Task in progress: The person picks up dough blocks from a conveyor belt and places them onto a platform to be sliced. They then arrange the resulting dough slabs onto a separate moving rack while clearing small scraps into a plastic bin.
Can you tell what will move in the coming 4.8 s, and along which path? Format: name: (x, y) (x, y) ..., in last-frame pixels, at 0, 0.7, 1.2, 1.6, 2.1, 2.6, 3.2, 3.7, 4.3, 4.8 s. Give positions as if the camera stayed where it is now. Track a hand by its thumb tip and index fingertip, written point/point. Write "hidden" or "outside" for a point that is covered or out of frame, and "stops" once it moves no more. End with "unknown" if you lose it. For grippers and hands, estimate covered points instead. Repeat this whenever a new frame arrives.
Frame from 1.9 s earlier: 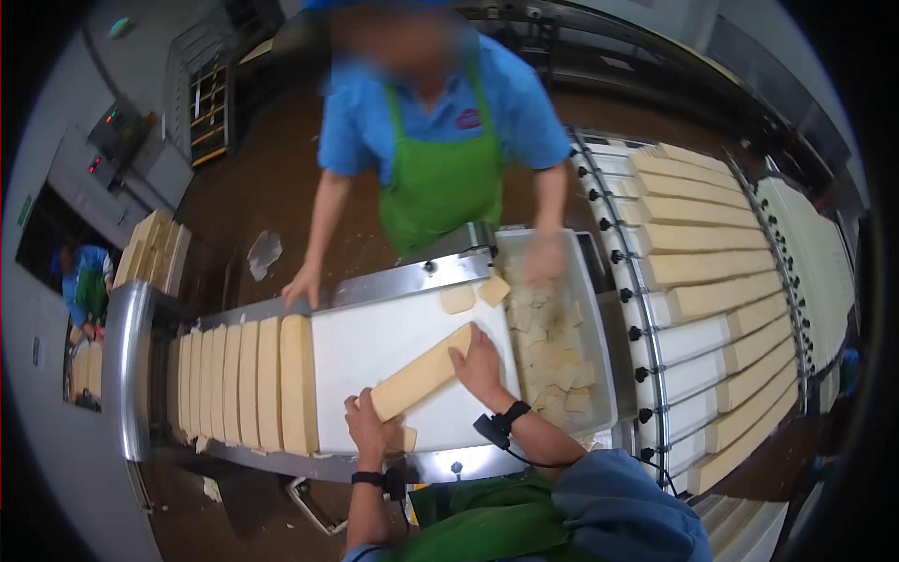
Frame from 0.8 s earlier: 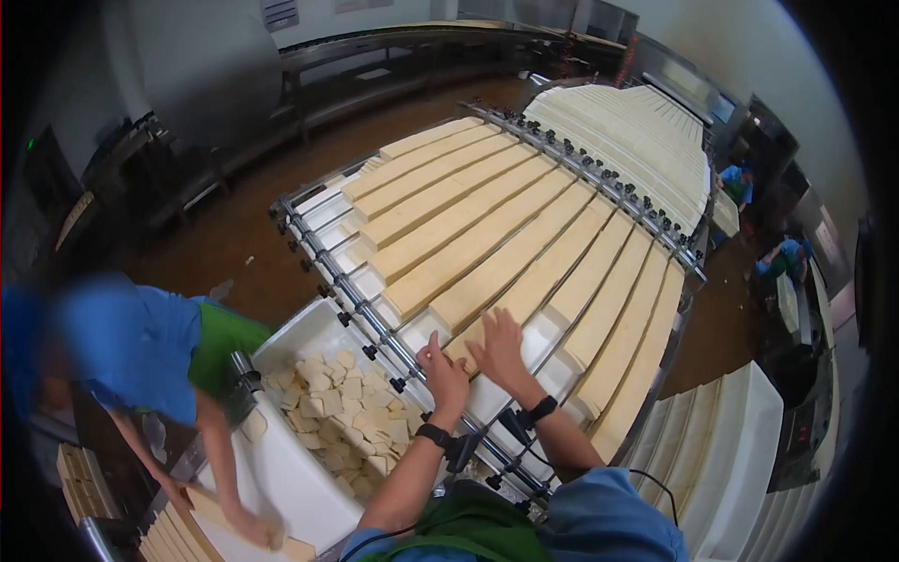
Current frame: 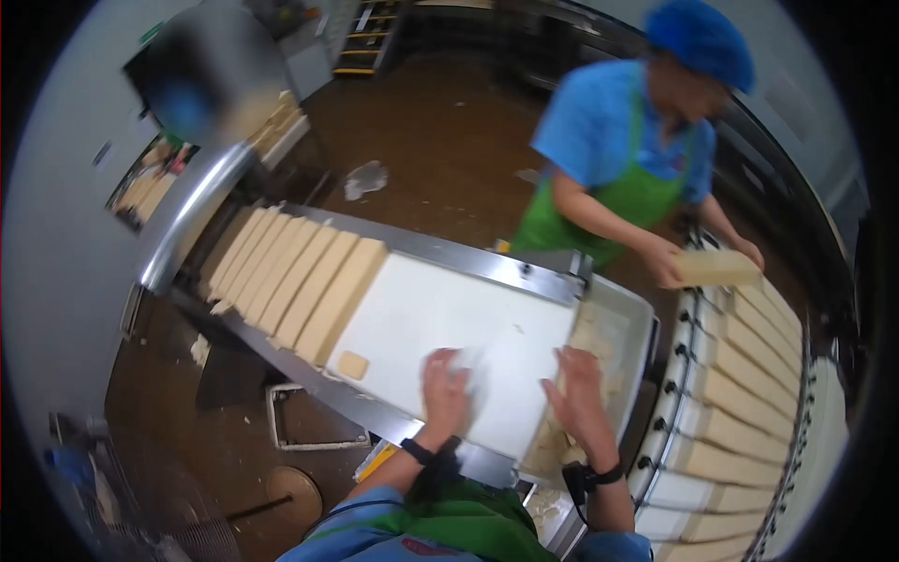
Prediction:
long pale dough block: (341, 299) (328, 291) (432, 330) (535, 392) (696, 504) (722, 503) (712, 502) stops
long pale dough block: (316, 288) (316, 288) (316, 288) (316, 288) (316, 288) (316, 288) (316, 288) (358, 303) (370, 307) (466, 362)
left hand: (465, 373)/(456, 351) (339, 350)/(312, 330) (396, 370)/(389, 329) (463, 387)/(460, 356) (650, 514)/(675, 480) (669, 492)/(693, 464) (575, 429)/(590, 405) (337, 363)/(307, 345) (350, 354)/(324, 332) (412, 381)/(411, 338)
right hand: (544, 385)/(559, 352) (366, 263)/(378, 249) (485, 327)/(513, 320) (553, 390)/(590, 386) (714, 494)/(721, 494) (675, 490)/(701, 481) (655, 466)/(687, 441) (389, 300)/(394, 273) (378, 269)/(391, 254) (505, 353)/(533, 350)

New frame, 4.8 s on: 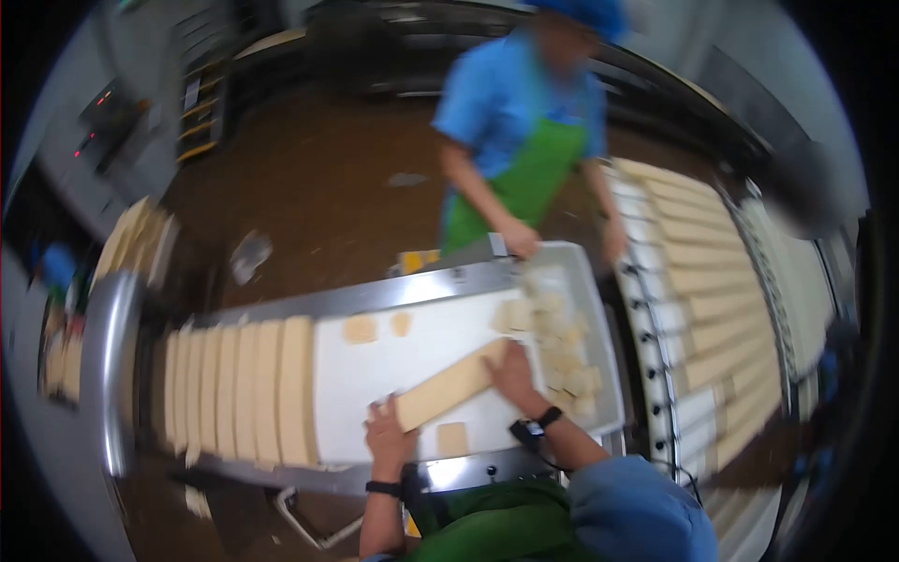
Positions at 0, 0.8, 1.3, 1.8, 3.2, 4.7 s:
long pale dough block: (451, 385) (691, 414) (691, 409) (709, 400) hidden (709, 401)
long pale dough block: (295, 391) (295, 391) (295, 391) (295, 391) (322, 390) (709, 444)
left hand: (416, 430)/(392, 394) (680, 442)/(691, 408) (690, 421)/(695, 396) (675, 417)/(689, 394) (360, 437)/(319, 431) (690, 468)/(698, 438)
right hand: (483, 359)/(505, 342) (727, 390)/(728, 392) (718, 383)/(728, 383) (679, 423)/(698, 399) (332, 341)/(338, 317) (712, 421)/(720, 416)

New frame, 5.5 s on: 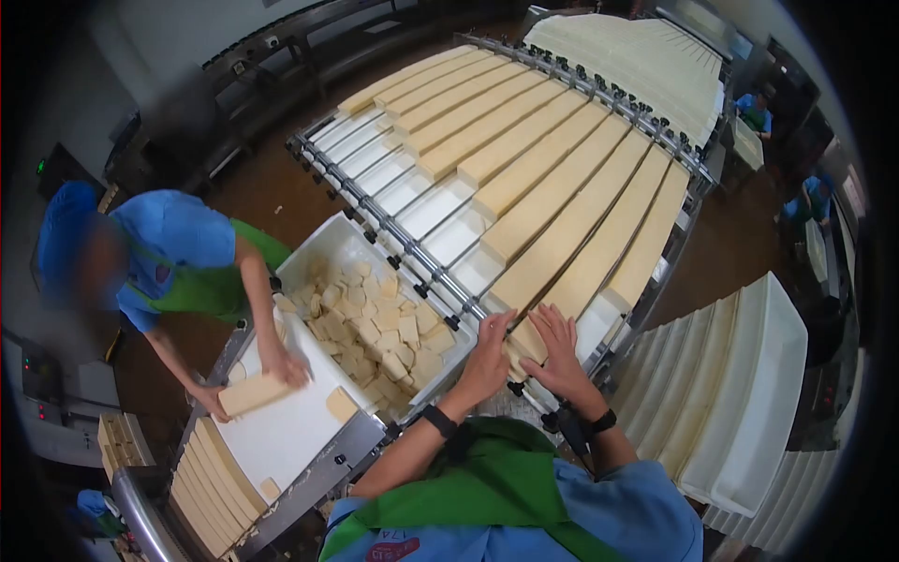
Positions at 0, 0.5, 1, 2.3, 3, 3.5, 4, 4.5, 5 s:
long pale dough block: (569, 295) (564, 292) (561, 286) (539, 250) (564, 285) hidden hidden hidden (576, 287)
long pale dough block: (232, 466) (232, 466) (232, 466) (232, 466) (232, 466) (232, 466) (239, 448) (259, 420) (295, 405)
left hand: (499, 356)/(514, 310) (388, 352)/(378, 333) (466, 238)/(482, 226) (343, 403)/(346, 396) (325, 437)/(328, 433) (283, 494)/(267, 511) (268, 478)/(248, 492) (275, 462)/(249, 462) (287, 443)/(261, 431)
right hand: (521, 362)/(531, 315) (519, 360)/(511, 347) (521, 357)/(510, 348) (519, 351)/(513, 348) (527, 347)/(515, 310) (296, 417)/(272, 391) (218, 418)/(211, 404) (249, 386)/(248, 366) (299, 378)/(312, 351)

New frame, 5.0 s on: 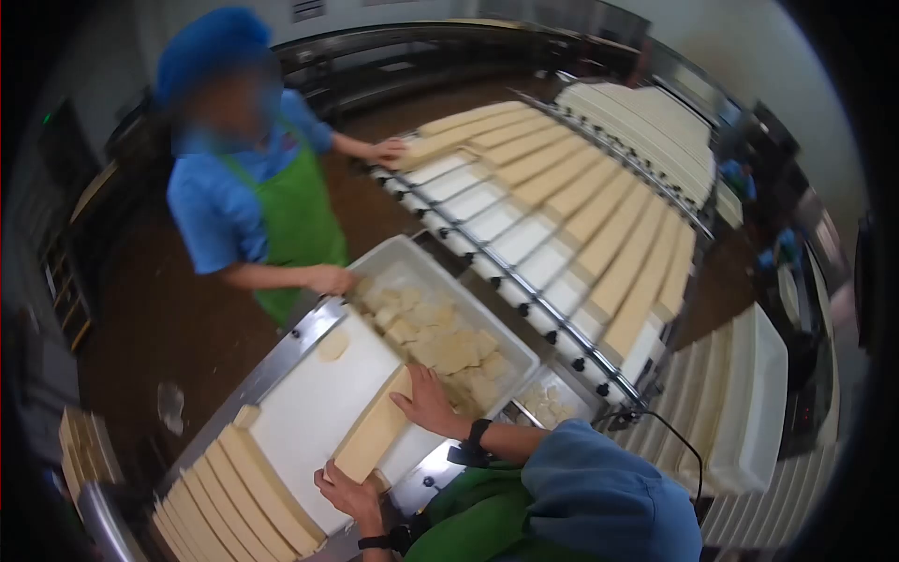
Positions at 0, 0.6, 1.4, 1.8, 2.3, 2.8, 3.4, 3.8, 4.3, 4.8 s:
long pale dough block: (377, 426) (650, 359) (665, 340) (661, 339) (662, 340) (660, 338) (659, 336) (660, 330) (656, 333) hidden
small dough scrap: hidden hidden (637, 392) (551, 366) hidden hidden hidden hidden hidden hidden
left hand: (364, 470)/(331, 457) (633, 417)/(624, 374) (629, 387)/(638, 351) (547, 375)/(541, 347) (494, 401)/(488, 384) (508, 422)/(505, 407) (512, 423)/(505, 411) (513, 422)/(504, 412) (516, 421)/(511, 410) (343, 531)/(324, 543)
right hand: (395, 393)/(411, 363) (676, 315)/(671, 314) (636, 387)/(645, 353) (632, 394)/(628, 382) (635, 389)/(631, 381) (634, 386)/(629, 382) (635, 385)/(628, 379) (632, 380)/(626, 374) (626, 385)/(624, 353) (484, 419)/(454, 389)

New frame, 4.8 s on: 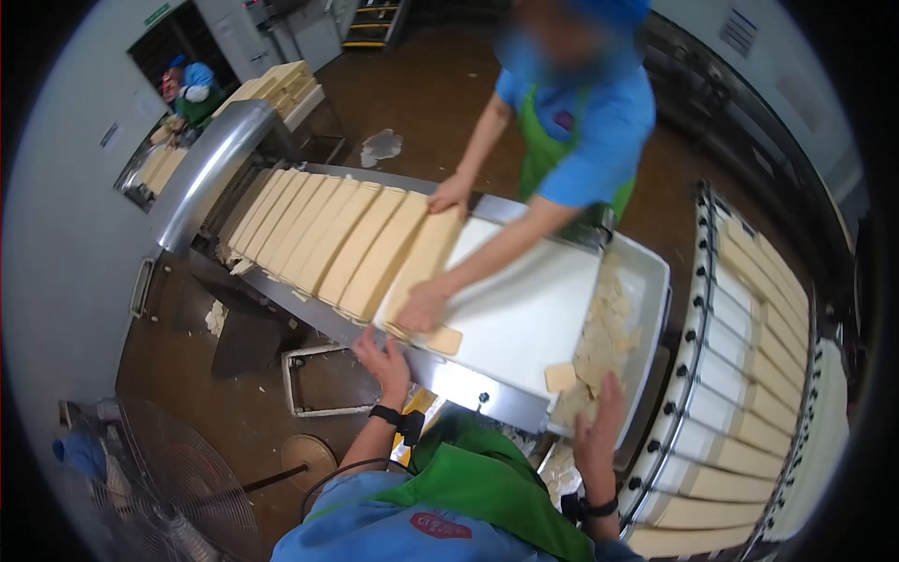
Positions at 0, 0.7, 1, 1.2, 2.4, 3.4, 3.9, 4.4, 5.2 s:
long pale dough block: (385, 256) (396, 252) (405, 254) (447, 271) (725, 374) (761, 387) hidden hidden hidden
long pale dough block: hidden (357, 254) (357, 254) (357, 254) (357, 254) (357, 254) (384, 258) (396, 263) (481, 321)
left hand: (395, 339)/(373, 326) (393, 305)/(360, 287) (397, 306)/(370, 284) (411, 314)/(396, 281) (702, 374)/(720, 341) (617, 332)/(624, 313) (360, 302)/(331, 291) (369, 295)/(338, 280) (446, 326)/(439, 290)
right hand: (580, 419)/(603, 379) (418, 218)/(429, 200) (423, 223)/(436, 207) (483, 247)/(502, 236) (745, 378)/(746, 385) (701, 351)/(721, 335) (409, 233)/(409, 214) (393, 221)/(403, 201) (531, 311)/(559, 305)

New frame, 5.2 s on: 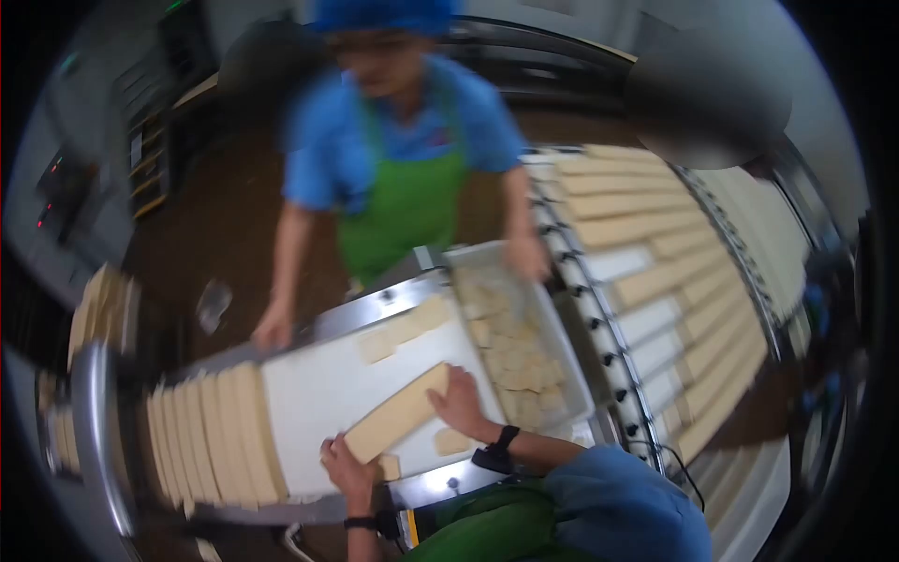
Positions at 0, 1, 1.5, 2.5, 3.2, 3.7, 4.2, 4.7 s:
long pale dough block: (399, 413) (634, 322) (644, 318) hidden hidden hidden hidden hidden
long pale dough block: (235, 436) (235, 436) (235, 436) (272, 423) (341, 407) (399, 414) (625, 359) (659, 349)
left hand: (375, 455)/(345, 434) (633, 324)/(621, 300) (608, 332)/(606, 307) (283, 479)/(252, 482) (324, 467)/(290, 450) (373, 456)/(347, 434) (609, 396)/(612, 356) (652, 358)/(653, 332)
right hand: (430, 390)/(449, 366) (659, 309)/(676, 297) (627, 334)/(634, 307) (250, 394)/(244, 372) (335, 372)/(342, 345) (429, 389)/(451, 363) (675, 327)/(683, 323) (664, 341)/(682, 331)

